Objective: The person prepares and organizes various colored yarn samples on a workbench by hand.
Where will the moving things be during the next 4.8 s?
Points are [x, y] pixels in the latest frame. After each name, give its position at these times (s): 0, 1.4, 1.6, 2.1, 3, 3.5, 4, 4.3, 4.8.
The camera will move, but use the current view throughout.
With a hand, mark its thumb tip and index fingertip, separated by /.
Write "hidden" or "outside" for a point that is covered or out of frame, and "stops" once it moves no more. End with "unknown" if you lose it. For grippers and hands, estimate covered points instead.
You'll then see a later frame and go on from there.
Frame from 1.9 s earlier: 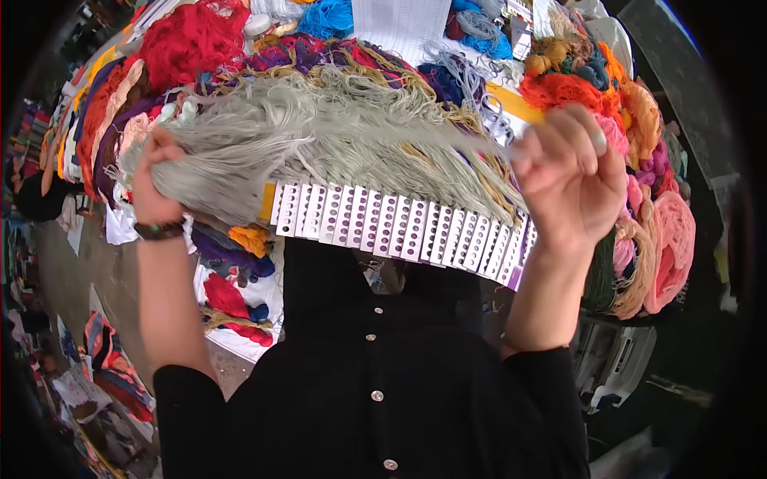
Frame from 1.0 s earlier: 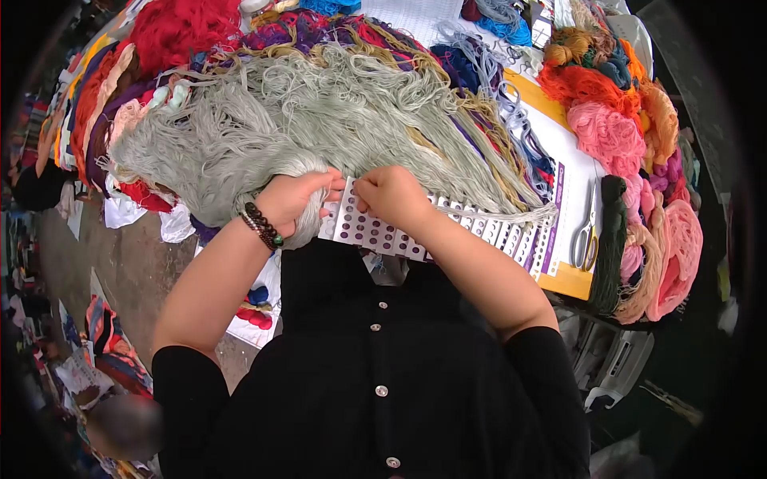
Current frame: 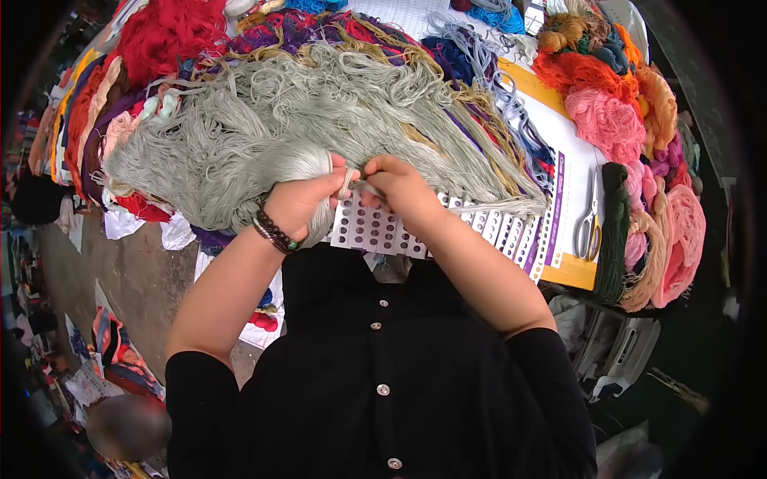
large hank of grey-green yarn: [285, 168] [263, 215] [261, 219] [268, 219] [261, 226] [167, 189] [283, 178] [296, 170] [301, 169]
thin length of grey-green yarn: hidden hidden hidden [338, 207] [349, 199] [555, 207] [473, 213] [474, 212] [466, 214]
left hand: [344, 177]/[348, 165] [311, 231]/[324, 199] [310, 228]/[324, 207] [321, 243]/[330, 197] [262, 217]/[278, 177] [96, 173]/[98, 159] [340, 181]/[349, 183] [362, 183]/[362, 175] [358, 175]/[358, 167]
right hand: [372, 177]/[367, 174] [329, 224]/[320, 226] [333, 226]/[323, 226] [326, 222]/[321, 229] [382, 179]/[381, 180] [646, 179]/[646, 178] [372, 187]/[371, 198] [379, 181]/[376, 193] [385, 184]/[381, 181]

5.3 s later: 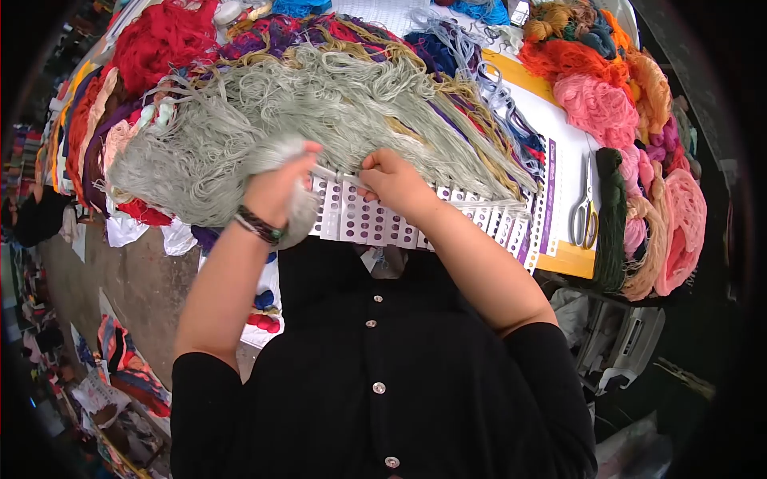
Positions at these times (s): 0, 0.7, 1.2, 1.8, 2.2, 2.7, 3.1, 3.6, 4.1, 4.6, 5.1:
large hank of grey-green yarn: [270, 165] [263, 206] [265, 225] [272, 228] [274, 225] [235, 228] [175, 195] [280, 176] [296, 169] [301, 171] [228, 182]
thin length of grey-green yarn: hidden hidden hidden hidden [339, 206] [371, 168] [567, 197] [483, 206] [478, 203] [465, 206] [306, 164]
left hand: [311, 161]/[315, 143] [309, 222]/[325, 182] [315, 238]/[326, 202] [320, 236]/[329, 205] [320, 234]/[328, 200] [195, 202]/[199, 162] [97, 190]/[96, 175] [343, 176]/[352, 177] [364, 180]/[363, 171] [369, 180]/[372, 166] [202, 136]/[221, 115]
right hand: [368, 175]/[365, 171] [318, 209]/[317, 215] [334, 223]/[325, 226] [342, 225]/[332, 222] [333, 225]/[327, 226] [518, 164]/[502, 159] [647, 176]/[644, 175] [378, 186]/[376, 196] [375, 178]/[380, 188] [394, 176]/[389, 172] [386, 181]/[383, 176]

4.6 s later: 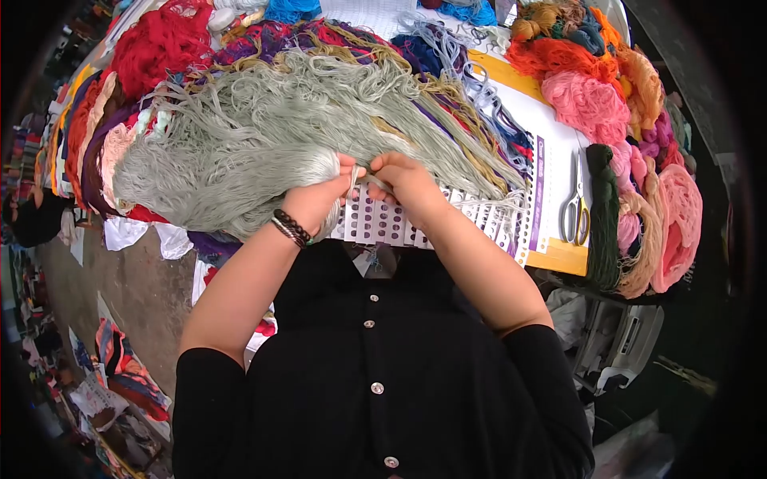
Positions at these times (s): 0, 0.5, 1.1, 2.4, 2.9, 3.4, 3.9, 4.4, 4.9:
large hank of grey-green yarn: [288, 170] [219, 180] [93, 41] [312, 206] [308, 201] [312, 213] [239, 151] [229, 166] [285, 172]
thin length of grey-green yarn: [449, 202] [293, 163] hidden hidden hidden hidden hidden hidden hidden
thin length of grey-green yarn: hidden hidden hidden hidden hidden [387, 200] [513, 153] [579, 208] [495, 201]
left hand: [354, 177]/[356, 164] [194, 137]/[212, 117] unknown
right hand: [378, 174]/[373, 171] [371, 179]/[369, 175] [368, 181]/[370, 175] [387, 220]/[380, 226] [442, 180]/[430, 188] [388, 216]/[385, 227] [653, 186]/[648, 181] [527, 164]/[527, 162] [380, 180]/[380, 195]

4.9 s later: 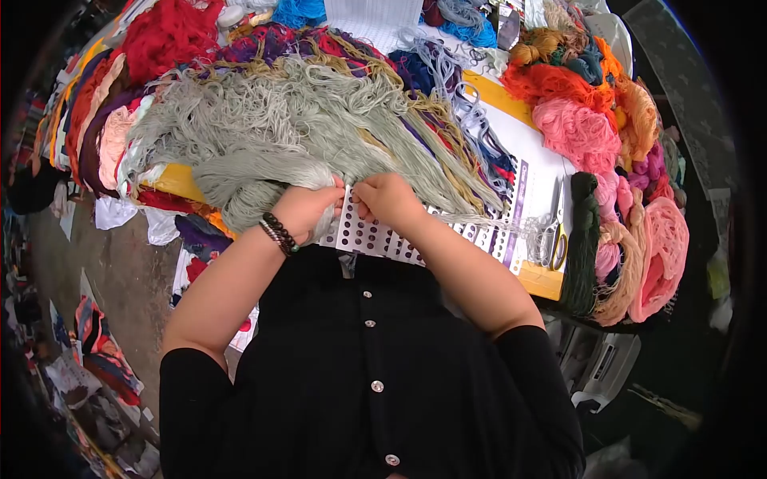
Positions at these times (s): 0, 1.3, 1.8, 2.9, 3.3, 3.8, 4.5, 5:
large hank of grey-green yarn: [270, 174] [250, 180] [277, 192] [276, 211] [283, 214] [284, 211] [265, 214] [188, 184]
thin length of grey-green yarn: [467, 220] [308, 171] hidden hidden hidden hidden hidden hidden
thin length of grey-green yarn: hidden hidden hidden hidden hidden hidden [380, 166] [550, 236]
left hand: [341, 186]/[345, 186] [245, 140]/[253, 124] [306, 208]/[324, 179] [321, 209]/[328, 200] [329, 216]/[334, 197] [332, 224]/[339, 197] [227, 181]/[249, 181] [117, 147]/[126, 138]
right hand: [359, 190]/[358, 204] [367, 193]/[364, 188] [338, 204]/[335, 205] [341, 221]/[333, 218] [348, 215]/[338, 213] [349, 211]/[340, 215] [469, 188]/[462, 187] [622, 198]/[623, 200]

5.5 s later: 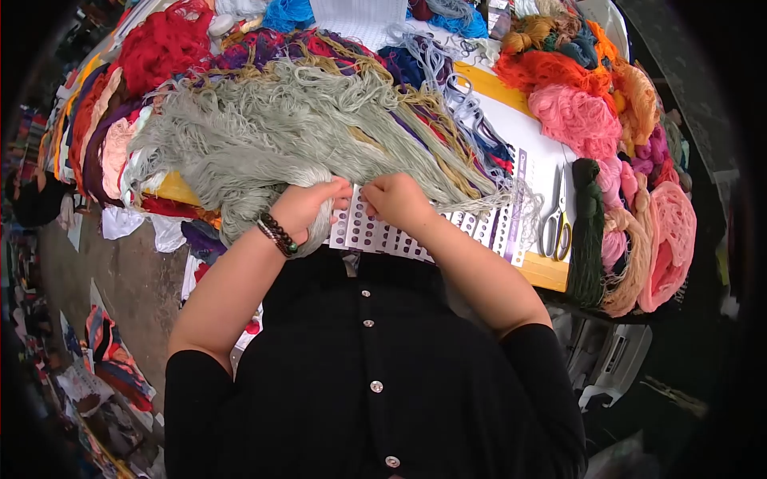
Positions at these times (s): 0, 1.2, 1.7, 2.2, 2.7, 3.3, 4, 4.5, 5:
large hank of grey-green yarn: [276, 177] [291, 175] [244, 185] [284, 209] [280, 210] [282, 209] [275, 207] [256, 212] [193, 190]
thin length of grey-green yarn: hidden hidden hidden hidden hidden hidden hidden [358, 157] [554, 217]
left hand: [342, 183]/[349, 185] [338, 178]/[347, 166] [236, 150]/[249, 137] [326, 229]/[334, 188] [321, 224]/[334, 193] [322, 223]/[336, 191] [315, 207]/[320, 198] [220, 179]/[235, 163] [122, 145]/[131, 131]
right hand: [370, 193]/[369, 204] [379, 186]/[376, 184] [367, 190]/[364, 183] [330, 217]/[323, 222] [338, 215]/[331, 215] [331, 217]/[324, 215] [332, 212]/[326, 217] [453, 153]/[431, 156] [623, 181]/[622, 179]

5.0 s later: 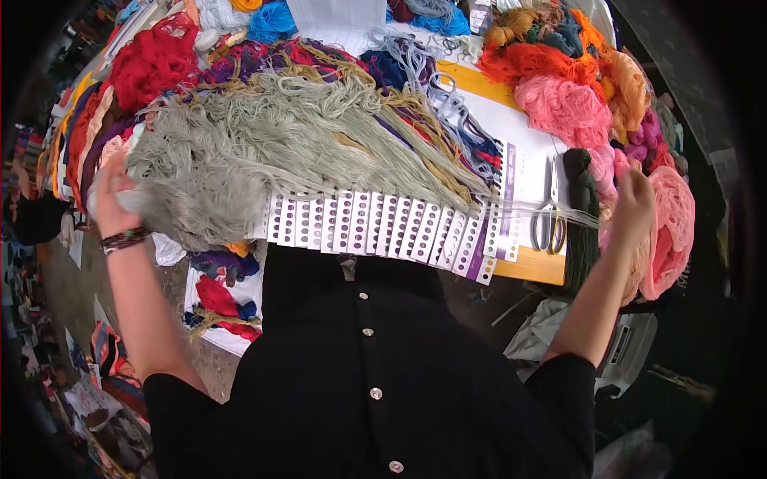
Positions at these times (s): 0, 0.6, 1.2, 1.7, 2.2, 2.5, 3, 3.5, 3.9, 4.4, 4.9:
large hank of grey-green yarn: [186, 204] [282, 181] [290, 178] [292, 181] [247, 192] [275, 208] [273, 218] [277, 219] [277, 219] [274, 220] [235, 227]
thin length of grey-green yarn: [545, 210] [467, 210] [458, 209] [446, 213] hidden hidden hidden hidden hidden hidden hidden
thin length of grey-green yarn: hidden hidden hidden hidden hidden hidden hidden hidden [333, 206] [339, 206] [355, 170]
left hand: [116, 163]/[124, 150] [357, 192]/[356, 188] [355, 188]/[352, 179] [336, 180]/[343, 171] [238, 154]/[253, 140] [321, 227]/[331, 188] [317, 236]/[326, 201] [315, 230]/[326, 203] [313, 238]/[322, 194] [315, 230]/[326, 200] [190, 198]/[198, 166]
right hand: [614, 168]/[613, 165] [373, 194]/[373, 207] [378, 192]/[377, 194] [380, 191]/[378, 188] [370, 197]/[371, 192] [323, 218]/[320, 223] [327, 225]/[320, 228] [330, 221]/[323, 224] [327, 217]/[323, 224] [330, 220]/[329, 229] [478, 166]/[465, 163]

